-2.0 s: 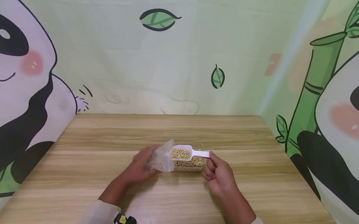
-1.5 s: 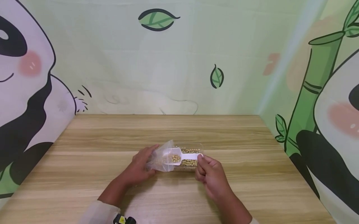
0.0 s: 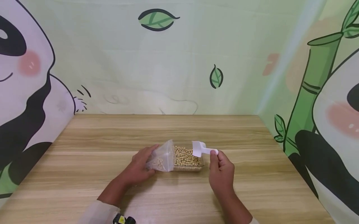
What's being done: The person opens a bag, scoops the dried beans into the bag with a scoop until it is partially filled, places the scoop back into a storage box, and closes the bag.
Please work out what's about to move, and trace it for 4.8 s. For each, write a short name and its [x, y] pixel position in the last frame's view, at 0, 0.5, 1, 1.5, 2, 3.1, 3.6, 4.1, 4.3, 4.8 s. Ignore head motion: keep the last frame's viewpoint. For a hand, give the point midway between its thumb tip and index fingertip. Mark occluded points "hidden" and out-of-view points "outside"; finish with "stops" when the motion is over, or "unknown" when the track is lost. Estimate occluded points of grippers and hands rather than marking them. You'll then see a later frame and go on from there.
white plastic scoop: [202, 149] [198, 153] [199, 156] [198, 157] [197, 157] [197, 153] [197, 152] [188, 153] [183, 155] [176, 159]
right hand: [207, 153] [198, 156] [208, 156] [208, 155] [205, 153] [211, 152] [210, 151] [204, 152] [203, 157] [194, 162]

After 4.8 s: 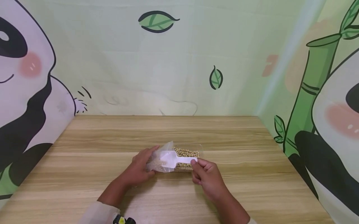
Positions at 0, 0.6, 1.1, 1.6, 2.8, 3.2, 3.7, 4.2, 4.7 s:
white plastic scoop: [176, 159] [190, 155] [200, 153] [200, 158] [195, 159] [195, 159] [196, 158] [199, 156] [199, 154]
right hand: [194, 163] [207, 156] [206, 153] [199, 156] [203, 155] [205, 155] [207, 155] [210, 153] [212, 152]

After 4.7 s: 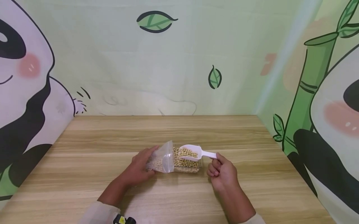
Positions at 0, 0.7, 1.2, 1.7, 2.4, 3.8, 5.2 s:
white plastic scoop: [199, 153] [187, 155] [179, 157] [173, 159] [179, 158] [199, 155] [194, 159]
right hand: [211, 151] [204, 154] [198, 158] [191, 163] [197, 161] [199, 157] [201, 155]

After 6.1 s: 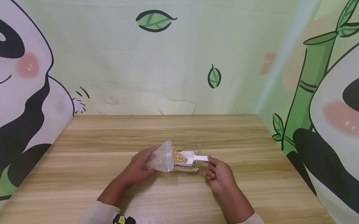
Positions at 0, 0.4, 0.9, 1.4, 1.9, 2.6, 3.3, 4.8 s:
white plastic scoop: [194, 158] [194, 157] [195, 156] [196, 154] [190, 153] [179, 156] [175, 157] [197, 148]
right hand: [203, 154] [204, 154] [206, 153] [207, 152] [204, 151] [197, 158] [193, 162] [211, 151]

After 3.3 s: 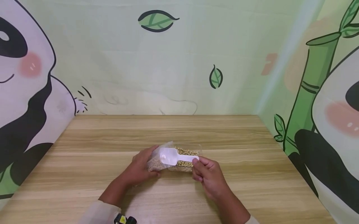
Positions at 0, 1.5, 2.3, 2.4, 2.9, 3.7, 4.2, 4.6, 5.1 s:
white plastic scoop: [177, 157] [199, 148] [201, 150] [201, 151] [200, 153] [197, 153] [198, 155] [197, 157] [196, 159]
clear plastic zip bag: [157, 159] [157, 156] [150, 154] [150, 154] [155, 156] [158, 157] stops
left hand: [159, 156] [156, 152] [154, 146] [154, 146] [158, 151] [161, 155] [162, 156] [161, 157] [157, 156]
right hand: [194, 162] [213, 152] [208, 148] [208, 148] [206, 150] [200, 152] [203, 149] [204, 151] [206, 154]

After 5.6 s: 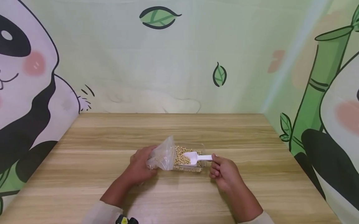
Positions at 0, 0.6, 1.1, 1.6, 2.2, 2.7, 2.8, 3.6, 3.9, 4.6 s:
white plastic scoop: [197, 158] [197, 158] [199, 156] [201, 153] [194, 151] [185, 153] [184, 153] [191, 150] [199, 147] [200, 150]
right hand: [207, 153] [208, 153] [210, 153] [213, 150] [208, 147] [204, 156] [202, 157] [206, 152] [209, 148] [199, 155]

